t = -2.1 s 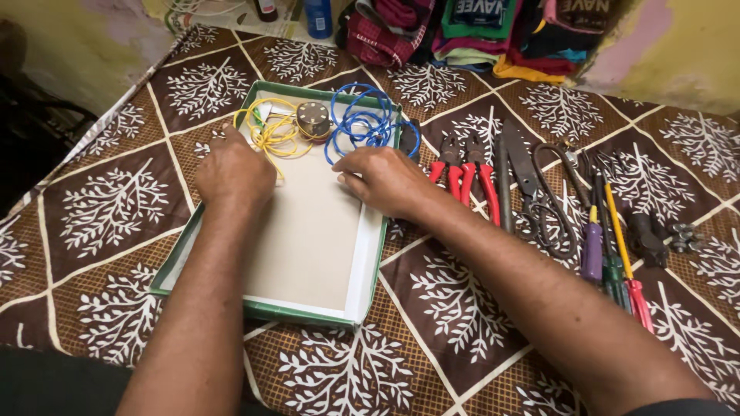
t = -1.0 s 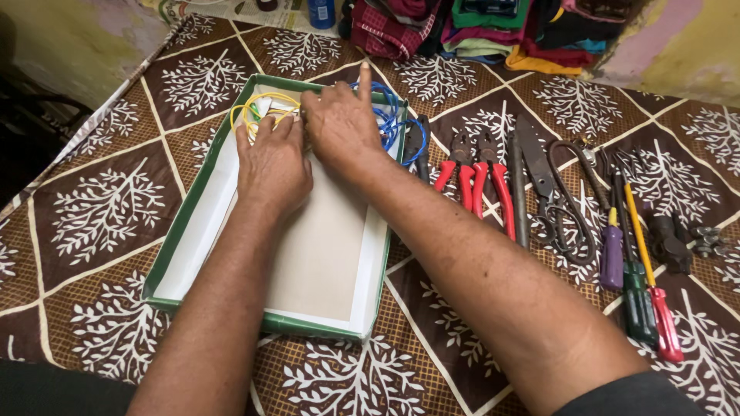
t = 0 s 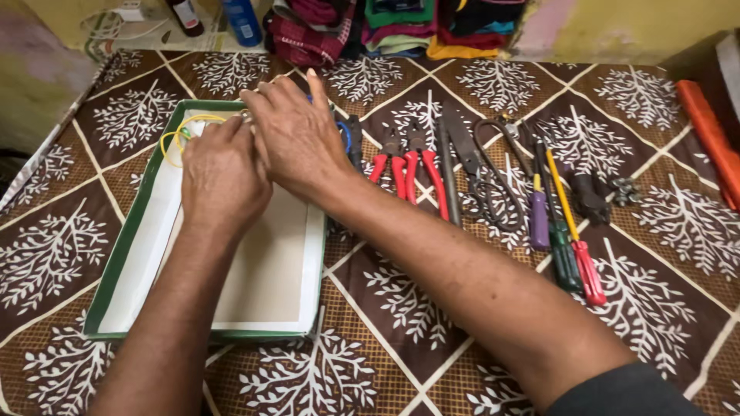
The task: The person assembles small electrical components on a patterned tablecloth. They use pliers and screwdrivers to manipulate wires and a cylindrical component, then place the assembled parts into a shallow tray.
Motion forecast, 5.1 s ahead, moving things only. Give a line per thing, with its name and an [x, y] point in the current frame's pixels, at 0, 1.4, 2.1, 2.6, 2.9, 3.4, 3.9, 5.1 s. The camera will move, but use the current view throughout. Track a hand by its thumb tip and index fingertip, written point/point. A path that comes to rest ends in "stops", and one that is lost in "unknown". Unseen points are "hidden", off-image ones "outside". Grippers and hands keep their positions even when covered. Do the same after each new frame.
left hand: [259, 145]/[248, 131] [565, 186]/[563, 157] [554, 180]/[545, 155] [547, 180]/[544, 158] [536, 165]/[536, 151] [523, 139]/[524, 134] [531, 144]/[517, 135] [528, 131]/[527, 131]
right hand: [260, 130]/[249, 88] [592, 162]/[587, 138] [568, 141]/[565, 133] [515, 126]/[520, 122] [516, 120]/[520, 119] [539, 107]/[534, 111] [547, 110]/[539, 117] [550, 112]/[545, 116]

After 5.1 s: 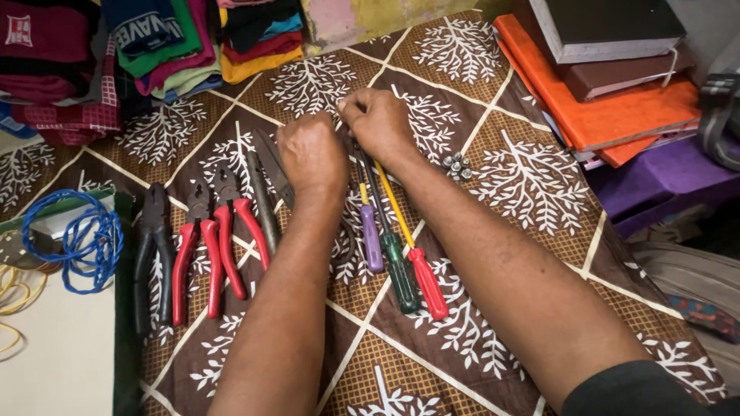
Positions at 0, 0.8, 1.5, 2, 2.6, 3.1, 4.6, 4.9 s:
bunch of small silver metal clips: hidden [318, 121] [276, 140] [136, 184] outside outside outside outside
left hand: [329, 131]/[328, 132] [310, 130]/[306, 118] [274, 146]/[272, 139] [136, 194]/[138, 190] outside outside outside outside
right hand: [340, 104]/[341, 109] [325, 105]/[325, 109] [277, 124]/[274, 125] [124, 169]/[122, 159] outside outside outside outside

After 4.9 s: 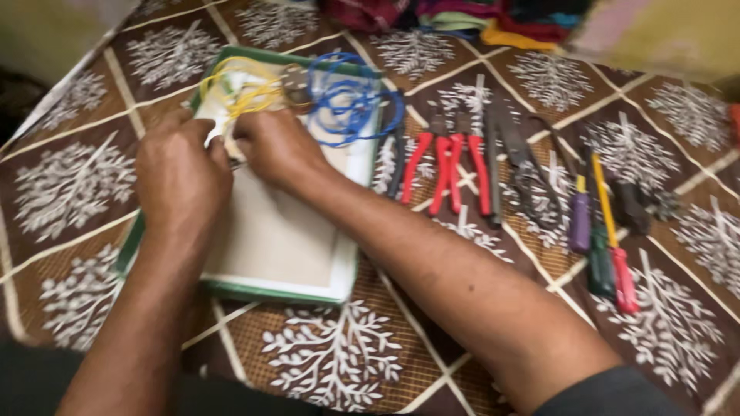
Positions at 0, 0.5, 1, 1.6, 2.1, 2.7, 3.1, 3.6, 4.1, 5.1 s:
pair of dark nails: hidden hidden hidden hidden hidden hidden [568, 133] [502, 90] [348, 100] hidden
left hand: [216, 142]/[210, 124] [379, 121]/[385, 101] [526, 133]/[529, 116] [579, 148]/[589, 147] [560, 149]/[576, 142] [562, 146]/[574, 139] [579, 129]/[577, 118] [505, 101]/[502, 88] [350, 113]/[346, 103] [289, 156]/[275, 143]
right hand: [240, 140]/[235, 136] [384, 122]/[379, 113] [522, 137]/[517, 127] [602, 141]/[599, 139] [581, 133]/[588, 135] [564, 138]/[592, 136] [573, 115]/[572, 125] [513, 95]/[515, 99] [353, 104]/[359, 94] [292, 137]/[289, 147]

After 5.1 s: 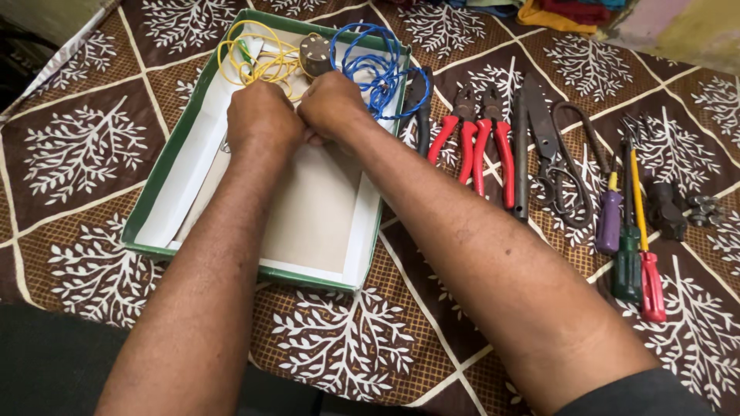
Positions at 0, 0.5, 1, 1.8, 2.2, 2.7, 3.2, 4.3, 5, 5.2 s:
pair of dark bent nails: hidden hidden hidden [636, 135] [631, 132] hidden hidden [329, 132] [322, 145] [322, 145]
left hand: [302, 126]/[287, 112] [273, 100]/[278, 93] [458, 82]/[450, 73] [630, 136]/[635, 130] [618, 150]/[626, 139] [617, 145]/[619, 136] [625, 136]/[625, 128] [324, 126]/[326, 130] [303, 131]/[307, 124] [314, 112]/[311, 109]
right hand: [306, 105]/[302, 116] [299, 99]/[303, 103] [461, 83]/[462, 73] [652, 131]/[658, 126] [641, 125]/[647, 122] [620, 125]/[643, 114] [612, 118]/[638, 98] [331, 105]/[330, 111] [338, 115]/[335, 116] [339, 101]/[337, 98]

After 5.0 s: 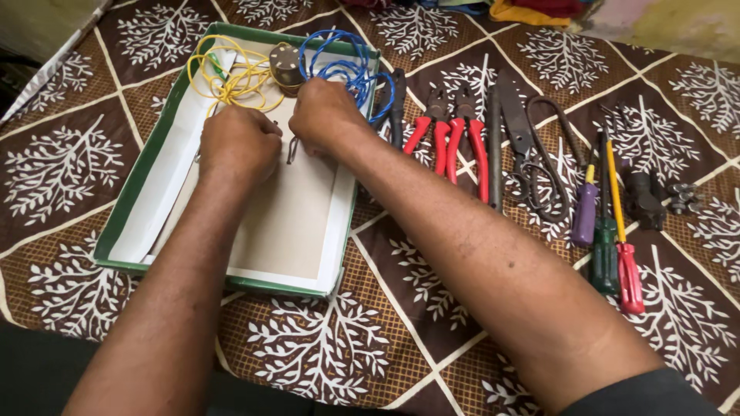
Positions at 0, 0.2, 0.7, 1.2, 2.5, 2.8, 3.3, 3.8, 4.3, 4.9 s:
pair of dark crossed nails: hidden hidden hidden hidden [604, 117] [600, 104] [466, 62] hidden hidden [330, 165]
left hand: [271, 138]/[276, 131] [277, 118]/[275, 116] [537, 103]/[527, 98] [618, 129]/[616, 123] [604, 127]/[607, 121] [606, 107]/[602, 100] [461, 68]/[459, 59] [322, 124]/[326, 134] [312, 140]/[318, 149] [311, 137]/[318, 146]
right hand: [304, 121]/[302, 122] [302, 107]/[301, 104] [555, 64]/[556, 58] [634, 118]/[637, 117] [609, 119]/[629, 110] [613, 91]/[620, 80] [463, 67]/[470, 54] [324, 133]/[334, 116] [326, 141]/[333, 121] [324, 141]/[335, 125]

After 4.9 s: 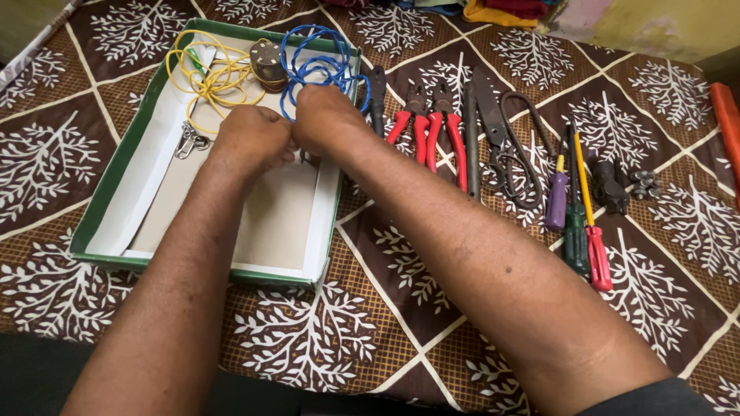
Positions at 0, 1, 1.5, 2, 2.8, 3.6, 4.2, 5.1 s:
small thin silver nails: hidden hidden hidden hidden hidden [459, 84] [266, 118] hidden
left hand: [285, 130]/[293, 139] [391, 93]/[388, 88] [610, 111]/[608, 106] [582, 125]/[591, 117] [595, 120]/[613, 82] [458, 89]/[456, 80] [258, 129]/[253, 124] [246, 128]/[233, 124]
right hand: [298, 134]/[309, 119] [431, 51]/[429, 46] [633, 96]/[633, 91] [613, 119]/[616, 112] [612, 112]/[615, 114] [466, 83]/[463, 79] [278, 114]/[272, 103] [267, 134]/[265, 131]

